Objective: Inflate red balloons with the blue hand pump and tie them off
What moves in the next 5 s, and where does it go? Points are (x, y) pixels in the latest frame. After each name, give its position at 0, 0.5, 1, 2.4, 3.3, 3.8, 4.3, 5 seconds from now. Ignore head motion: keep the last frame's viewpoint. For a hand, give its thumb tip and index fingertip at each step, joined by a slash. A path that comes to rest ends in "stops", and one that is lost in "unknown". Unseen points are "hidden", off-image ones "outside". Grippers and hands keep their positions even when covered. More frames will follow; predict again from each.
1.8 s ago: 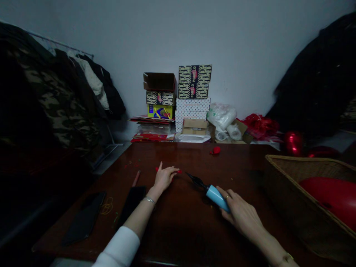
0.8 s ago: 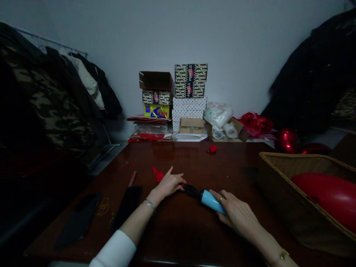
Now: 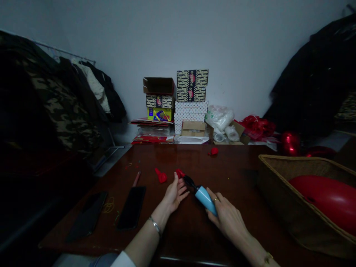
blue hand pump: (204, 198) (190, 209) (191, 210) (191, 211) (203, 230) (191, 210) (199, 220) (188, 209)
red balloon: (180, 174) (167, 179) (163, 178) (164, 172) (150, 173) (161, 174) (158, 172) (157, 174)
left hand: (178, 175)/(185, 180) (171, 175)/(175, 180) (169, 174)/(172, 179) (173, 176)/(176, 184) (160, 172)/(166, 176) (174, 178)/(176, 184) (168, 174)/(172, 178) (169, 174)/(172, 180)
right hand: (212, 209)/(207, 189) (196, 224)/(196, 199) (202, 233)/(202, 210) (201, 227)/(191, 203) (217, 251)/(202, 221) (205, 227)/(192, 203) (214, 241)/(200, 211) (200, 226)/(190, 198)

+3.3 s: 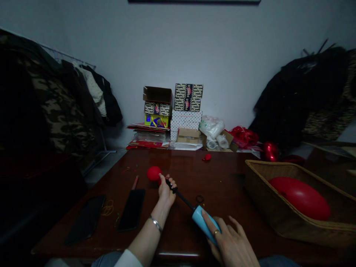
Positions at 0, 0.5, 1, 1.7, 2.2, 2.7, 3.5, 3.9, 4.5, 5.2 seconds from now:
blue hand pump: (203, 221) (192, 206) (200, 213) (190, 204) (204, 221) (200, 216) (203, 223) (202, 219) (192, 210) (206, 223)
red balloon: (154, 174) (164, 175) (162, 173) (161, 175) (152, 172) (160, 176) (150, 173) (158, 173) (159, 173) (152, 174)
left hand: (163, 173)/(169, 177) (176, 178)/(177, 184) (171, 174)/(175, 178) (172, 174)/(174, 180) (164, 172)/(165, 178) (172, 178)/(173, 183) (164, 173)/(164, 178) (170, 176)/(171, 182) (171, 177)/(172, 182) (166, 174)/(167, 179)
right hand: (215, 237)/(203, 212) (205, 219)/(193, 198) (213, 229)/(201, 204) (201, 217)/(192, 194) (218, 238)/(205, 214) (214, 232)/(200, 208) (217, 240)/(204, 214) (215, 236)/(202, 210) (201, 226)/(192, 202) (218, 238)/(206, 213)

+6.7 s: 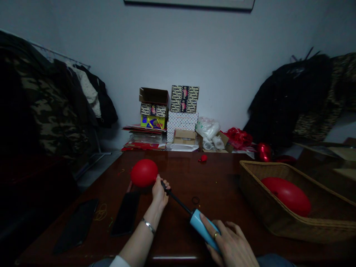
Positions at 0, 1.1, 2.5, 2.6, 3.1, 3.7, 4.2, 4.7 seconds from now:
blue hand pump: (202, 225) (201, 226) (204, 228) (206, 230) (193, 217) (191, 218) (203, 227) (186, 210)
red balloon: (144, 174) (145, 174) (143, 175) (145, 175) (154, 176) (147, 173) (145, 174) (155, 176)
left hand: (160, 174)/(162, 180) (159, 175)/(162, 180) (159, 174)/(161, 180) (159, 174)/(160, 180) (167, 178)/(169, 185) (162, 176)/(164, 182) (160, 176)/(162, 182) (169, 180)/(172, 187)
right hand: (213, 241)/(202, 216) (211, 244)/(201, 218) (215, 245)/(204, 219) (217, 247)/(206, 221) (203, 233)/(194, 208) (202, 235)/(193, 210) (213, 245)/(203, 218) (195, 225)/(188, 201)

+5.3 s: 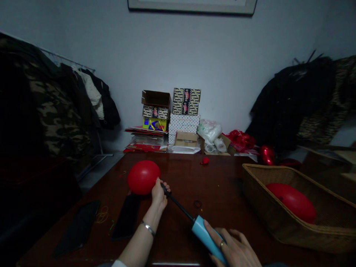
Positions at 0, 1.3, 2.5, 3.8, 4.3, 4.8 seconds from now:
blue hand pump: (204, 232) (192, 224) (189, 214) (188, 215) (188, 217) (202, 233)
red balloon: (144, 177) (147, 173) (157, 174) (155, 177) (153, 177) (145, 179)
left hand: (160, 177)/(162, 183) (163, 178)/(164, 184) (170, 182)/(171, 186) (171, 182)/(172, 189) (169, 180)/(169, 187) (162, 178)/(165, 184)
right hand: (215, 252)/(205, 223) (202, 242)/(194, 215) (198, 230)/(190, 205) (199, 231)/(190, 206) (198, 234)/(190, 209) (213, 252)/(203, 225)

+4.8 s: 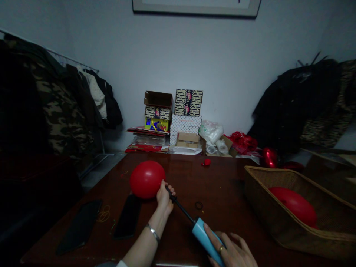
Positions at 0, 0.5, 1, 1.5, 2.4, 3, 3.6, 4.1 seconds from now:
blue hand pump: (204, 235) (198, 225) (191, 218) (192, 219) (192, 217) (188, 216) (200, 236) (202, 234)
red balloon: (147, 179) (152, 181) (155, 179) (154, 179) (159, 177) (162, 175) (157, 172) (157, 172)
left hand: (164, 179)/(167, 185) (170, 181)/(173, 188) (173, 183)/(174, 191) (171, 182)/(175, 190) (174, 182)/(176, 187) (171, 181)/(174, 187) (168, 179)/(170, 185) (168, 179)/(172, 186)
right hand: (215, 255)/(205, 227) (208, 241)/(199, 215) (202, 233)/(193, 209) (202, 234)/(193, 210) (201, 232)/(194, 208) (198, 233)/(190, 208) (211, 255)/(204, 227) (212, 250)/(204, 221)

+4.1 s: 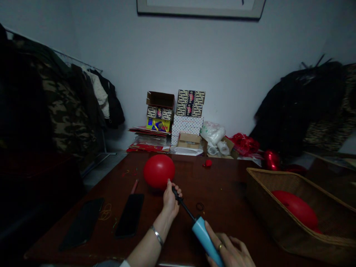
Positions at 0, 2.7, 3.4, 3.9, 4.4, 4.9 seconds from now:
blue hand pump: (204, 235) (203, 237) (189, 216) (197, 230) (204, 240) (193, 220)
red balloon: (159, 172) (162, 172) (168, 172) (162, 173) (160, 174) (162, 178)
left hand: (170, 179)/(174, 186) (173, 181)/(174, 187) (177, 182)/(178, 189) (174, 180)/(176, 187) (173, 179)/(175, 187) (177, 183)/(179, 191)
right hand: (213, 251)/(205, 222) (215, 255)/(205, 227) (199, 231)/(192, 209) (208, 248)/(200, 222) unknown

